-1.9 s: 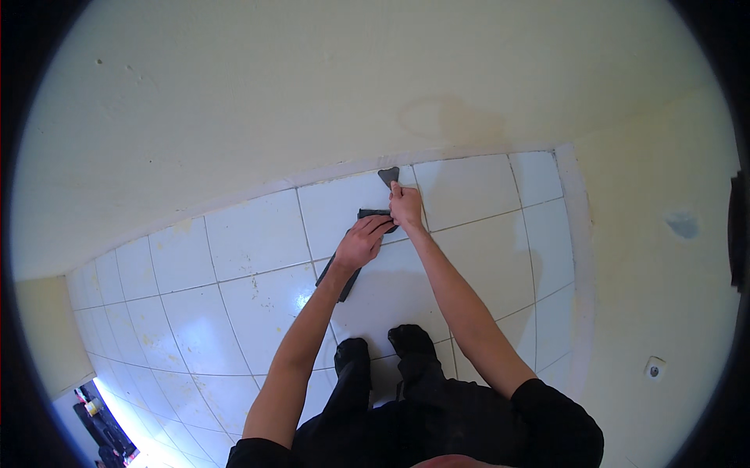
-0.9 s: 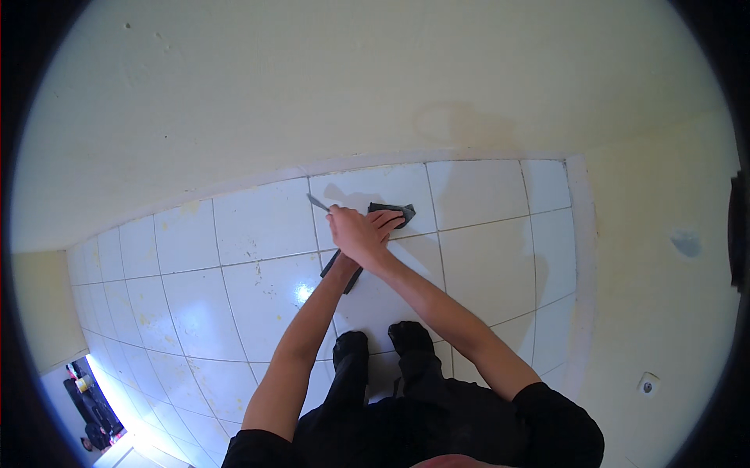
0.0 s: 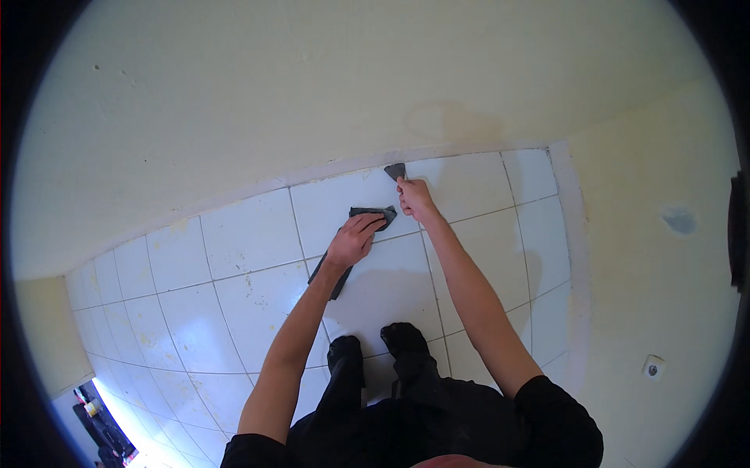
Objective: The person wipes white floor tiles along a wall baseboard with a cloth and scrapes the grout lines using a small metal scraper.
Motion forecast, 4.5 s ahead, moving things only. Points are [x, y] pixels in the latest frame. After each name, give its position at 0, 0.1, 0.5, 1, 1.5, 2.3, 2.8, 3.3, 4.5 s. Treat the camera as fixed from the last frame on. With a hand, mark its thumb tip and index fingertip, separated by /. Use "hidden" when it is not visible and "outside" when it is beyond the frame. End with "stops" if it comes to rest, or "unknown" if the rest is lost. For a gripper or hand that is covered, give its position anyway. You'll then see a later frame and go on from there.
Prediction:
small metal scraper: [398, 175] [399, 176] [399, 175] [337, 187] [370, 189] [376, 182] stops
right hand: [398, 176]/[400, 190] [399, 173]/[400, 188] [399, 176]/[400, 191] [341, 199]/[341, 212] [373, 193]/[376, 200] [374, 181]/[378, 198] stops

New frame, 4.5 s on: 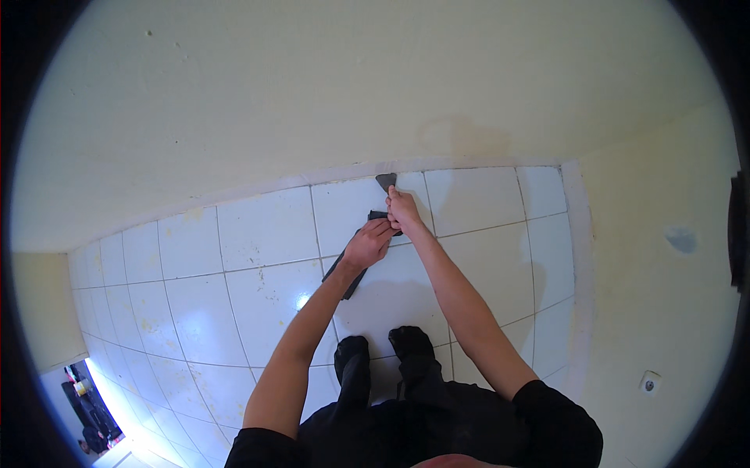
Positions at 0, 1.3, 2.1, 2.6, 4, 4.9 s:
small metal scraper: [389, 186] [382, 226] [449, 227] [464, 230] [351, 276] [449, 236]
dark gray cloth: [363, 248] [351, 248] [361, 240] [360, 225] [305, 298] [369, 257]
left hand: [388, 239]/[399, 229] [345, 208]/[339, 190] [395, 245]/[410, 223] [386, 203]/[394, 180] [298, 296]/[317, 283] [368, 235]/[377, 226]
right hand: [391, 184]/[388, 203] [385, 235]/[385, 233] [445, 236]/[437, 241] [461, 237]/[453, 243] [363, 278]/[365, 278] [449, 243]/[443, 255]

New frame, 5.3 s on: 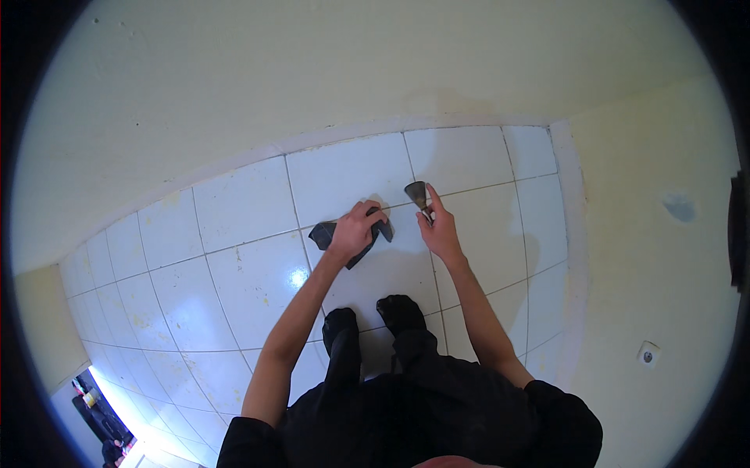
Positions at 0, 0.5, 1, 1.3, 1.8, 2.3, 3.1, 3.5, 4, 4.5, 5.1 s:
small metal scraper: [420, 199] [396, 196] [393, 194] [394, 194] [394, 192] stops
right hand: [420, 212]/[429, 188] [399, 215]/[393, 191] [394, 216]/[393, 188] [395, 214]/[395, 187] [394, 213]/[395, 188] stops

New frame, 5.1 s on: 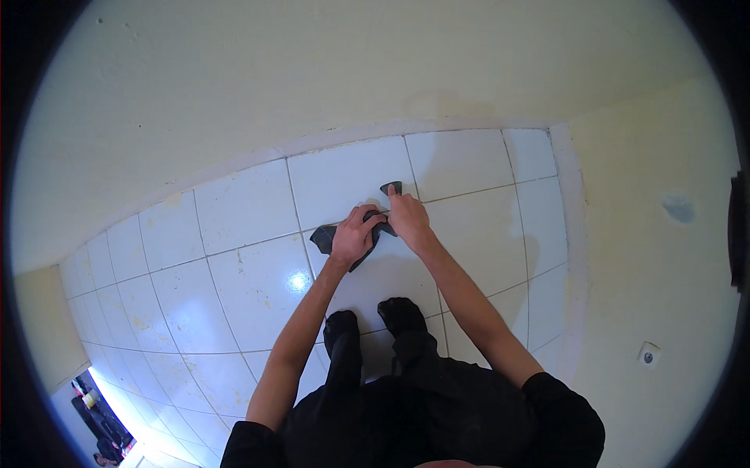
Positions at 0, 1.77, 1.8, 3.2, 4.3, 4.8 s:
small metal scraper: [393, 191] [449, 190] [448, 190] [437, 192] stops
dark gray cloth: [349, 239] [292, 211] [281, 218] [237, 237] [289, 208] [274, 220]
left hand: [369, 229]/[383, 220] [300, 193]/[303, 167] [285, 201]/[287, 174] [243, 213]/[236, 194] [310, 187]/[315, 159] [285, 208]/[284, 176]
right hand: [392, 211]/[396, 190] [448, 203]/[449, 183] [447, 204]/[447, 183] [438, 207]/[447, 174] stops

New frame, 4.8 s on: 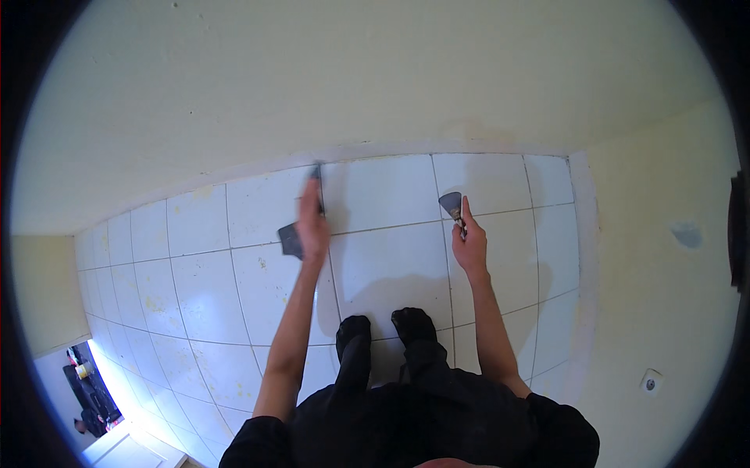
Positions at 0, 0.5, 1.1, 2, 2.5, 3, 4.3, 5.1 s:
small metal scraper: [455, 212] [470, 216] [453, 214] [340, 266] [378, 262] [433, 195] [431, 192] [472, 206]
dark gray cloth: [301, 222] [365, 207] [270, 237] [291, 260] [310, 295] [356, 259] hidden [380, 247]
left hand: [312, 212]/[315, 182] [406, 202]/[430, 188] [271, 206]/[268, 184] [287, 247]/[297, 230] [313, 282]/[328, 277] [388, 252]/[405, 238] unknown
right hand: [458, 228]/[467, 196] [471, 232]/[481, 204] [456, 231]/[464, 203] [355, 269]/[344, 258] [387, 267]/[392, 265] [439, 215]/[435, 191] [433, 211]/[433, 191] [471, 225]/[474, 203]

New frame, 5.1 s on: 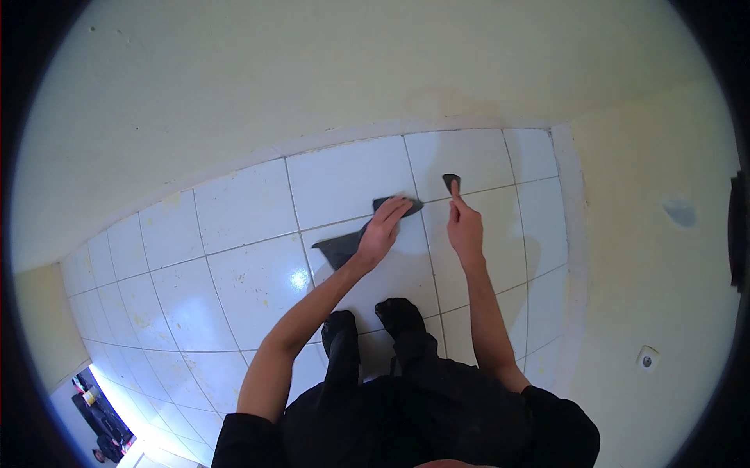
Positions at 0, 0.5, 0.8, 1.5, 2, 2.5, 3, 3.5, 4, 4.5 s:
small metal scraper: [452, 186] [468, 191] [433, 193] [397, 151] [389, 151] [387, 149] stops
dark gray cloth: [359, 236] [375, 203] [321, 207] [286, 222] stops
left hand: [394, 224]/[413, 206] [413, 184]/[425, 164] [332, 180]/[338, 154] [282, 199]/[283, 174] stops
right hand: [452, 206]/[454, 182] [468, 210]/[470, 187] [436, 214]/[433, 191] [405, 173]/[399, 150] [394, 168]/[393, 149] [391, 164]/[391, 149] [390, 162]/[390, 147] [387, 160]/[389, 143] [383, 166]/[385, 147] [385, 167]/[385, 142]

